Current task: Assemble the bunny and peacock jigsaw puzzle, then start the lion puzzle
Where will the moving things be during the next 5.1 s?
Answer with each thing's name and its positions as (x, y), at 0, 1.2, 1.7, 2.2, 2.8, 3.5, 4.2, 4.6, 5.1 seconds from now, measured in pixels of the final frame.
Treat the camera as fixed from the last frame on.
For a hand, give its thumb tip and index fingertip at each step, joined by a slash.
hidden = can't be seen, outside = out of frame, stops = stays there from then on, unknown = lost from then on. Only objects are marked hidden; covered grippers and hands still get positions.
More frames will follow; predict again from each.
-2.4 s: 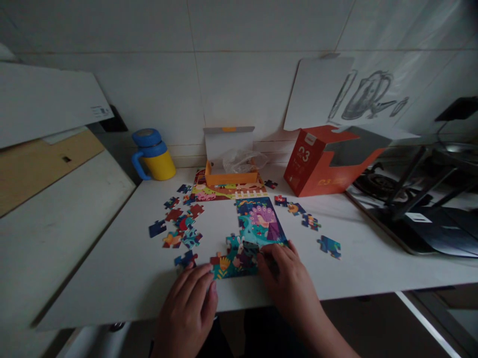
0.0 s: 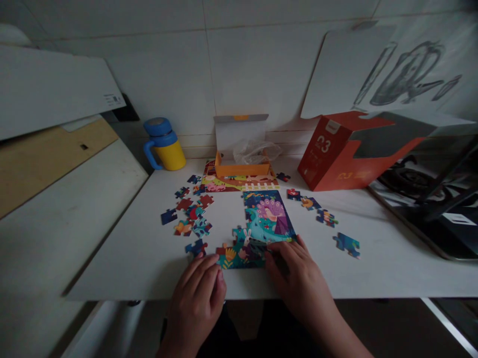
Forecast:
teal leaf-pattern corner puzzle piece: (258, 251) (258, 250) (259, 249) (259, 249) (249, 259) (197, 245) (202, 247) (205, 254) (205, 255)
left hand: (216, 273)/(223, 269) (216, 274)/(223, 270) (208, 272)/(213, 267) (184, 276)/(189, 266) (224, 281)/(227, 267) (200, 256)/(188, 240) (204, 263)/(197, 245) (205, 267)/(199, 246) (206, 265)/(199, 250)
right hand: (269, 256)/(268, 255) (268, 256)/(268, 255) (267, 256)/(268, 255) (266, 256)/(267, 255) (263, 267)/(259, 265) (260, 275)/(255, 271) (258, 277)/(255, 272) stops

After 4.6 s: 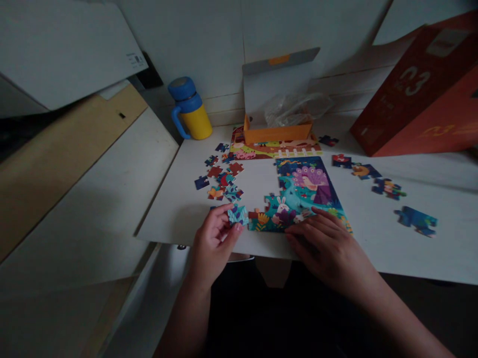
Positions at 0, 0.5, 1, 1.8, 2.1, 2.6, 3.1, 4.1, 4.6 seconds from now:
teal leaf-pattern corner puzzle piece: (238, 215) (238, 216) (238, 213) (238, 218) (239, 218) (253, 232) (272, 255) stops
blue puzzle piece with red patch: (214, 209) (214, 209) (214, 209) (214, 209) (214, 209) (214, 209) (214, 209) (202, 207) hidden
left hand: (239, 226)/(232, 208) (240, 224)/(232, 211) (236, 223)/(228, 208) (234, 221)/(233, 209) (236, 220)/(235, 210) (250, 235)/(249, 226) (270, 259)/(268, 253) (212, 226)/(217, 219) (219, 206)/(222, 204)
right hand: (291, 239)/(288, 235) (291, 239)/(289, 236) (292, 238)/(288, 235) (292, 237)/(289, 235) (291, 238)/(289, 235) (291, 239)/(288, 236) (286, 262)/(279, 255) (289, 257)/(285, 255) (288, 257)/(285, 255)

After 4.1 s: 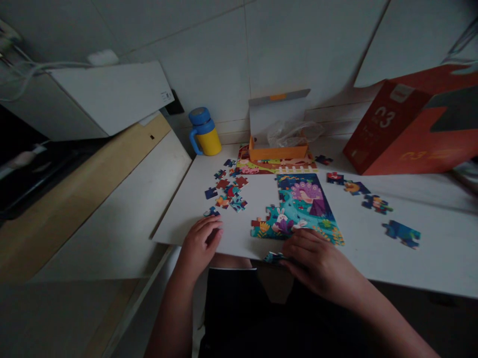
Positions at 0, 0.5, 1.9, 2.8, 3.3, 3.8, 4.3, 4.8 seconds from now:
left hand: (220, 231)/(224, 225) (226, 213)/(229, 211) (242, 214)/(235, 209) (236, 214)/(238, 204) (231, 212)/(236, 202) (229, 210)/(236, 201) (243, 211)/(244, 208) (236, 214)/(245, 204)

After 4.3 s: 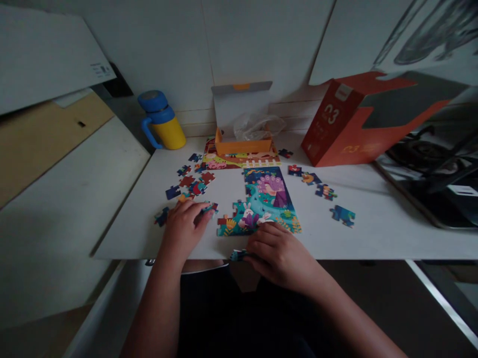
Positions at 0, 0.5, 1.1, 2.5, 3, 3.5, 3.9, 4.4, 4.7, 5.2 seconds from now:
teal leaf-pattern corner puzzle piece: (238, 256) (239, 256) (239, 256) (252, 243) (252, 243) (251, 244) (250, 244) (250, 243) (250, 243) (218, 227)
teal and purple leaf puzzle piece: (210, 209) (210, 210) (208, 214) (207, 229) (207, 229) (211, 229) stops
left hand: (209, 211)/(210, 207) (201, 215)/(211, 203) (206, 222)/(212, 208) (203, 237)/(205, 228) (204, 236)/(207, 228) (206, 235)/(209, 227) (207, 236)/(210, 227) (210, 237)/(214, 227) (220, 236)/(221, 232) (209, 229)/(209, 234)
right hand: (247, 259)/(248, 255) (249, 259)/(247, 256) (248, 259)/(247, 255) (259, 239)/(259, 242) stops

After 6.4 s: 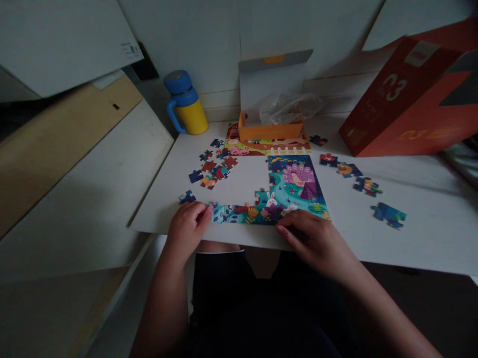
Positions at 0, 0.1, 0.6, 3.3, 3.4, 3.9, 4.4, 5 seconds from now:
teal leaf-pattern corner puzzle piece: (219, 213) (219, 213) (223, 213) (235, 213) stops
navy puzzle piece with orange figure: (367, 186) (367, 186) (367, 186) (367, 186) (367, 186) (367, 183) (342, 171) (270, 173)
left hand: (211, 209)/(204, 222) (211, 208)/(204, 221) (215, 210)/(202, 224) (228, 212)/(220, 227) (228, 211)/(220, 227) (227, 211)/(220, 228) (232, 211)/(223, 227) (216, 155)/(207, 168)

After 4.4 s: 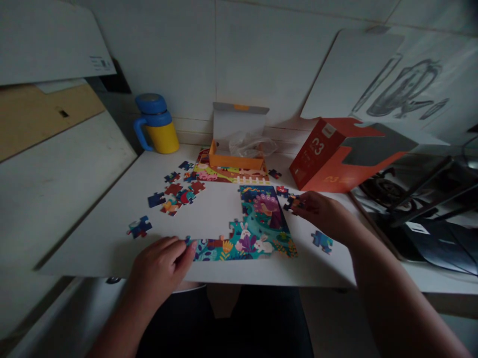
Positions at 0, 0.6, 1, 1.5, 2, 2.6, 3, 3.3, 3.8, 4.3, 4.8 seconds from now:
navy puzzle piece with orange figure: (291, 204) (235, 201) stops
blue puzzle piece with red patch: (139, 228) (139, 228) (139, 228) (139, 228) (139, 228) (139, 228) (139, 228) (143, 225) (140, 225) (188, 210) (238, 195)
left hand: (193, 244)/(181, 262) (183, 181)/(171, 193) (189, 185)/(174, 198) (188, 187)/(173, 198) (189, 188)/(174, 199) (188, 188)/(173, 199) (157, 185)/(148, 193) (145, 235)/(139, 223) (143, 234)/(140, 220) (178, 212)/(175, 215) (234, 201)/(228, 201)
right hand: (293, 210)/(298, 207) (237, 204)/(238, 197) (237, 209)/(234, 197) (239, 208)/(235, 199) (248, 201)/(242, 199) (249, 202)/(245, 204) (246, 205)/(245, 208) (246, 206)/(245, 208) (254, 200)/(243, 200) (253, 201)/(243, 203) (249, 193)/(244, 196)

